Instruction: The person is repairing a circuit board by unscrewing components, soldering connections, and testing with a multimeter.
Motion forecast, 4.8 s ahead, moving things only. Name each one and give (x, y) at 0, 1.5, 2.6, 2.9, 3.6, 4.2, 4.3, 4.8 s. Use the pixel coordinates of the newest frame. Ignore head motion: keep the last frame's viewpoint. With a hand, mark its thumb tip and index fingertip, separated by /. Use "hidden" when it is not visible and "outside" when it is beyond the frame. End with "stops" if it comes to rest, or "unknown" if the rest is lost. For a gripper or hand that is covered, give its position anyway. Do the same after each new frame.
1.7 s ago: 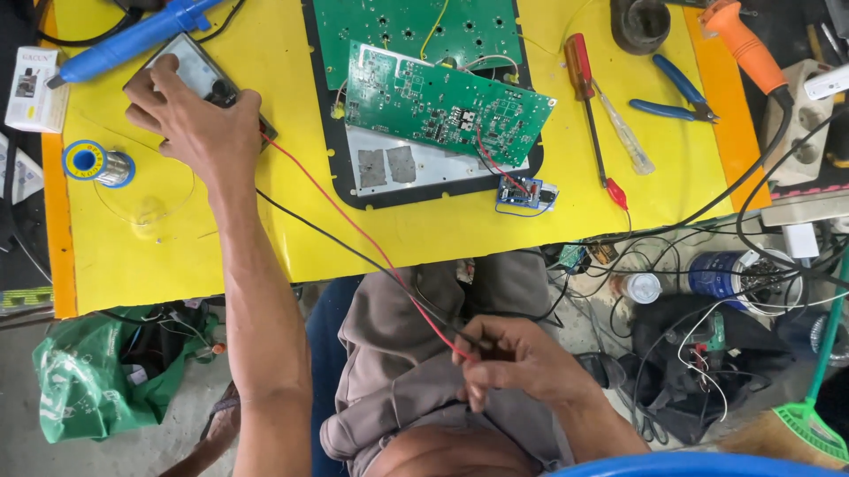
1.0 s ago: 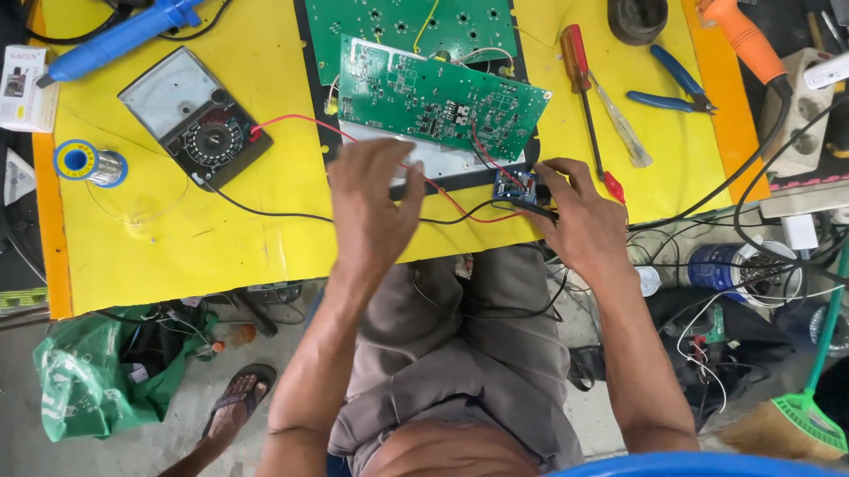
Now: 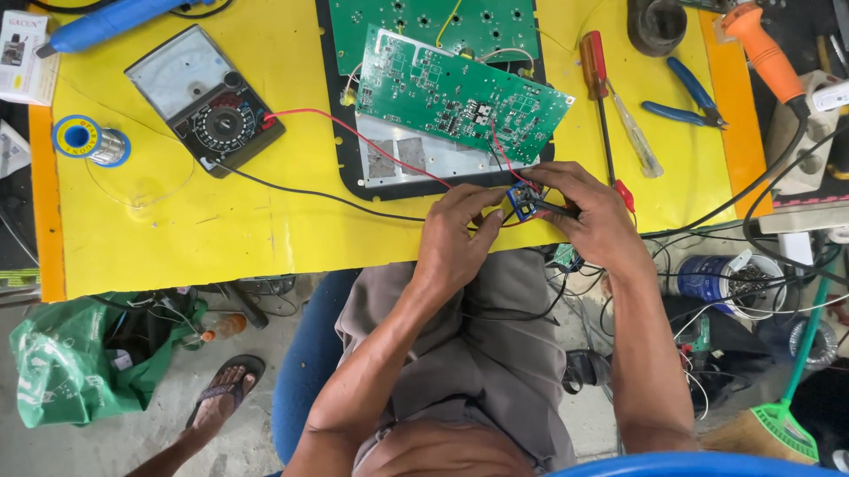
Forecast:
red multimeter probe: (536, 213) (504, 252) (443, 201) stops
black multimeter probe: (552, 208) (483, 338) (545, 261) stops
left hand: (498, 214)/(503, 189) (494, 272)/(548, 245) (470, 190)/(473, 159) (471, 189)/(476, 160) (471, 188)/(476, 163) stops
right hand: (539, 212)/(524, 174) (477, 306)/(461, 283) (540, 223)/(560, 175) (539, 223)/(561, 176) (545, 221)/(568, 176) (540, 221)/(560, 177) stops

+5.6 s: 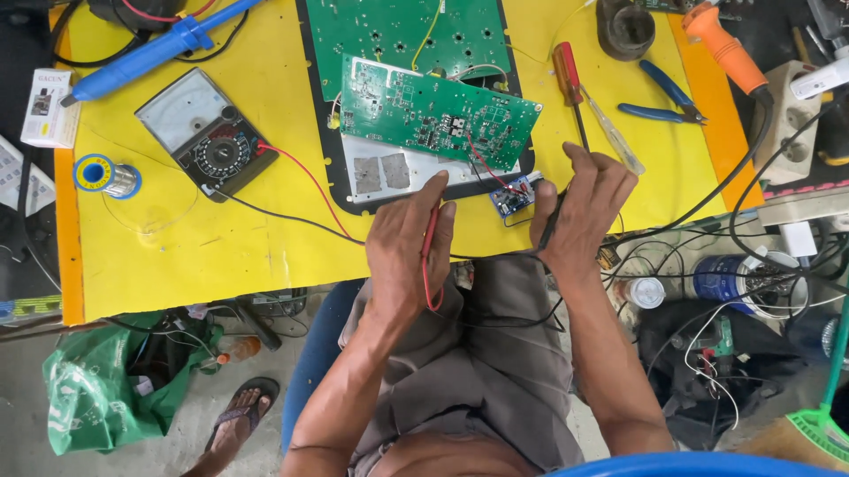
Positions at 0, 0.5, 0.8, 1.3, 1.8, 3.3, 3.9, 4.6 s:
analog multimeter: (207, 135) (207, 135) (207, 135) (207, 135) (233, 125) (241, 132) stops
red multimeter probe: (431, 228) (357, 218) (368, 217) (413, 236) (291, 205) (462, 171) stops
black multimeter probe: (552, 220) (539, 179) (542, 164) (536, 255) (586, 239) (528, 172) stops
left hand: (446, 210)/(444, 178) (366, 192)/(365, 175) (376, 193)/(376, 175) (434, 188)/(428, 160) (282, 161)/(277, 145) (476, 166)/(475, 144) stops
right hand: (547, 184)/(564, 140) (522, 150)/(521, 161) (522, 138)/(525, 148) (518, 235)/(521, 171) (577, 215)/(574, 184) (506, 157)/(513, 146) stops

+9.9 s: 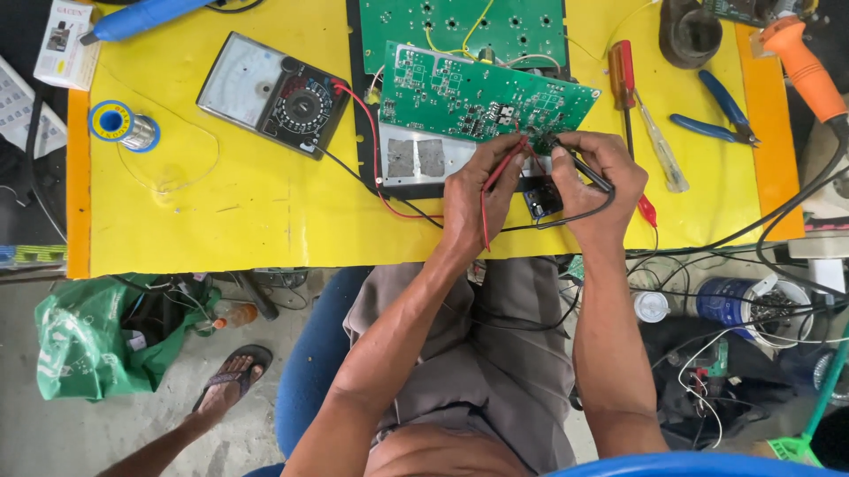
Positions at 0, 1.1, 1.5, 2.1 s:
black multimeter probe: (584, 167) (584, 167) (584, 166) (567, 189)
right hand: (561, 149)/(566, 140) (564, 150)/(569, 141) (561, 151)/(567, 141) (544, 170)/(556, 155)

